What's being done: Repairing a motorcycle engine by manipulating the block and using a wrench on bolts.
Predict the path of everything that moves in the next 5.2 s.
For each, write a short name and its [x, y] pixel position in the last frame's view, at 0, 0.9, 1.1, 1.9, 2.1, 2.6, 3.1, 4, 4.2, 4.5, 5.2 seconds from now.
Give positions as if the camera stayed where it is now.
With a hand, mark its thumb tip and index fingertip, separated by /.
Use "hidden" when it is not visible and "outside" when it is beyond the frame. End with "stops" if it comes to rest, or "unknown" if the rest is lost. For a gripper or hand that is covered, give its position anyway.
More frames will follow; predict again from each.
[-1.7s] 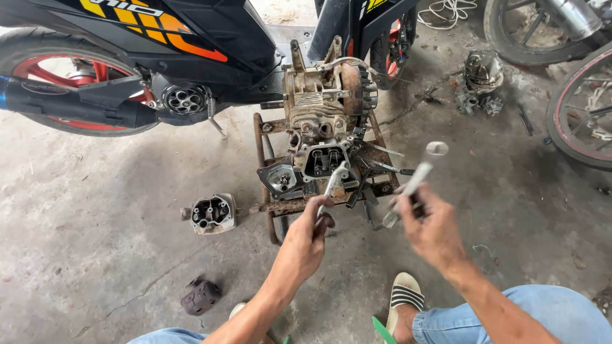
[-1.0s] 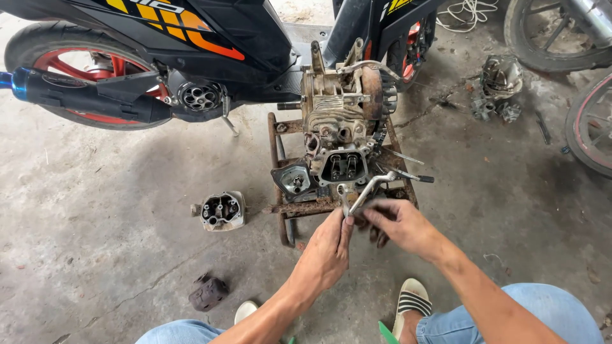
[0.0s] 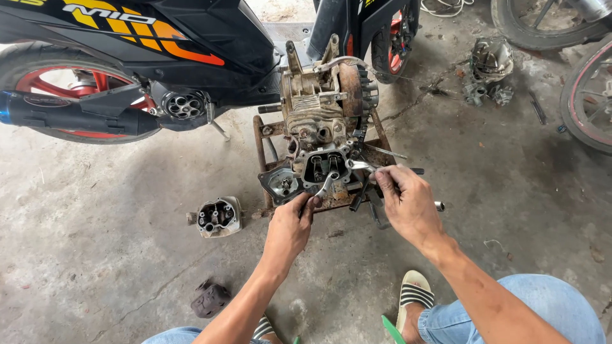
large offset ring wrench: [317, 197] [310, 187] [311, 186] [325, 207] [329, 192] [326, 186] [315, 192] stops
slim offset ring wrench: [394, 180] [396, 182] [395, 183] [373, 202] [401, 193] [385, 205] [393, 182] [400, 194] [391, 196] [386, 197] [348, 213]
left hand: [315, 201]/[320, 209] [312, 188]/[311, 190] [312, 187]/[312, 189] [329, 208]/[325, 210] [257, 160]/[257, 144] [317, 189]/[322, 173] [317, 198]/[317, 195] [322, 193]/[317, 203] stops
right hand: [378, 172]/[374, 181] [377, 172]/[378, 174] [375, 172]/[375, 175] [350, 200]/[354, 203] [376, 174]/[371, 184] [369, 177]/[362, 196] [384, 168]/[373, 183] [371, 182]/[370, 177] [362, 188]/[360, 181] [358, 188]/[355, 185] [343, 199]/[338, 205]

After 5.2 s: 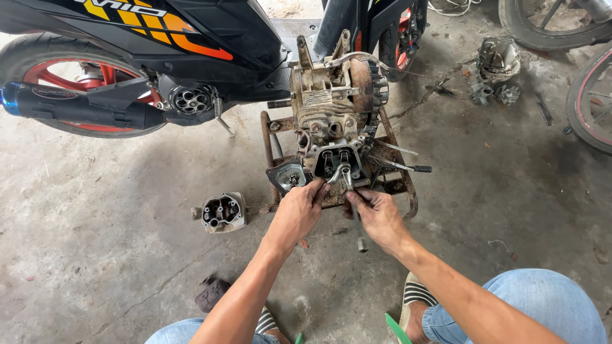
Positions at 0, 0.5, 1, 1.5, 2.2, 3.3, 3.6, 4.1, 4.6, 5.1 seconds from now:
slim offset ring wrench: [355, 209] [398, 197] [383, 195] [335, 206] [393, 195] [363, 210] [391, 199] [378, 200] [369, 204] [357, 206]
right hand: [350, 195]/[345, 201] [371, 186]/[368, 188] [367, 184]/[364, 190] [341, 194]/[338, 207] [369, 182]/[369, 192] [351, 194]/[346, 206] [368, 185]/[373, 199] [364, 186]/[359, 198] [359, 188]/[352, 207] [351, 188]/[347, 207]

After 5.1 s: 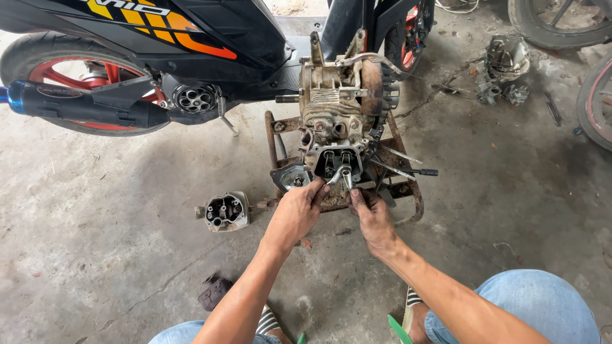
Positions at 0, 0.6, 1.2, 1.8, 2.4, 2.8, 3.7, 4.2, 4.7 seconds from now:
slim offset ring wrench: [361, 207] [384, 208] [411, 206] [348, 230] hidden hidden [407, 204] [408, 196] [407, 198]
left hand: [328, 189]/[322, 200] [328, 182]/[297, 158] [335, 180]/[293, 131] [338, 182]/[308, 140] [341, 183]/[315, 143] [349, 185]/[321, 147] [348, 184]/[318, 151] [350, 177]/[318, 149] [350, 178]/[318, 149]
right hand: [355, 189]/[350, 208] [368, 191]/[365, 205] [391, 191]/[391, 214] [319, 228]/[312, 217] [321, 213]/[321, 213] [327, 215]/[332, 222] [390, 192]/[382, 194] [384, 184]/[389, 200] [380, 186]/[394, 201]

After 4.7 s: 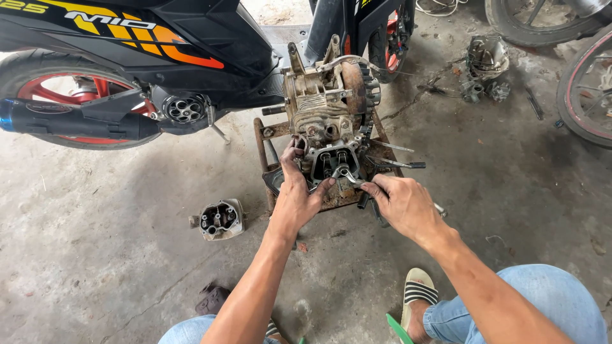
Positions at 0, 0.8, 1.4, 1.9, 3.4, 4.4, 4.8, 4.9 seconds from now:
large offset ring wrench: [317, 188] [317, 187] [316, 190] [315, 189] [322, 191] [255, 167] [270, 163] [270, 161]
slim offset ring wrench: [392, 193] [380, 199] [376, 199] [373, 200] [379, 166] [422, 160] [355, 188] [349, 191]
left hand: [336, 175]/[304, 149] [337, 177]/[303, 149] [336, 182]/[302, 153] [335, 184]/[299, 152] [339, 190]/[302, 150] [274, 157]/[262, 150] [284, 156]/[276, 149] [284, 157]/[275, 149]
right hand: [365, 182]/[380, 197] [358, 183]/[383, 211] [359, 184]/[384, 215] [356, 186]/[379, 216] [385, 152]/[371, 172] [421, 158]/[418, 158] [348, 170]/[355, 168] [345, 172]/[354, 170]

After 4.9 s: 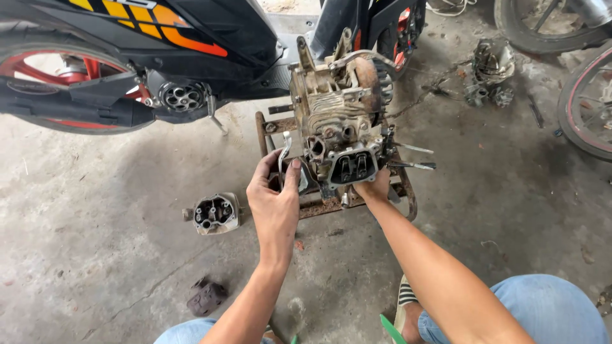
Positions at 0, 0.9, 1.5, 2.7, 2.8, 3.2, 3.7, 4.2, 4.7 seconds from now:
large offset ring wrench: [281, 165] [275, 152] [308, 162] [304, 159] [304, 160] [302, 156] stops
rusty finned flywheel: [373, 84] [373, 84] [366, 90] [366, 96] [365, 98] [364, 98] [366, 96] stops
left hand: [297, 162]/[286, 152] [320, 144]/[283, 145] [364, 184]/[307, 157] [363, 185]/[308, 156] [362, 186]/[308, 156] [363, 176]/[303, 149] [362, 168]/[305, 148] [362, 167]/[307, 151] [358, 172]/[309, 153]
right hand: [347, 174]/[356, 172] [420, 113]/[419, 110] [382, 72]/[373, 80] [377, 77]/[369, 89] [378, 67]/[368, 93] [375, 83]/[371, 105] [375, 80]/[369, 104] [376, 80]/[366, 88] [381, 79]/[373, 82]

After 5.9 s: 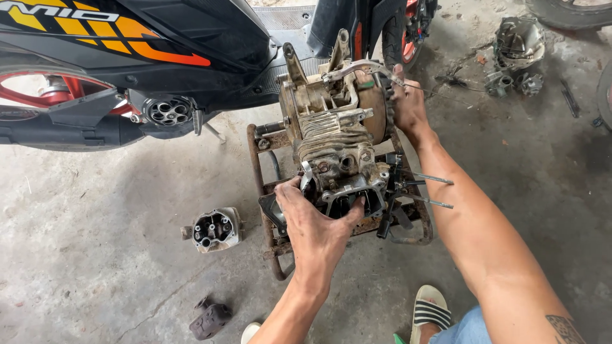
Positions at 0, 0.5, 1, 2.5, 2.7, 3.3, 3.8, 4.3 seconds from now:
large offset ring wrench: [304, 182] [302, 180] [301, 179] [300, 179] [297, 176] [281, 193] [289, 202] [300, 185]
left hand: [366, 202]/[308, 177] [364, 202]/[305, 177] [358, 199]/[301, 177] [359, 198]/[303, 174] [343, 189]/[297, 175] [306, 186]/[300, 195] [323, 211]/[300, 196] [341, 202]/[307, 179]
right hand: [395, 69]/[387, 100] [390, 77]/[382, 94] [402, 62]/[389, 79] [387, 79]/[379, 82] [395, 71]/[388, 101] [478, 167]/[483, 162] [351, 216]/[347, 190] [343, 223]/[352, 204]

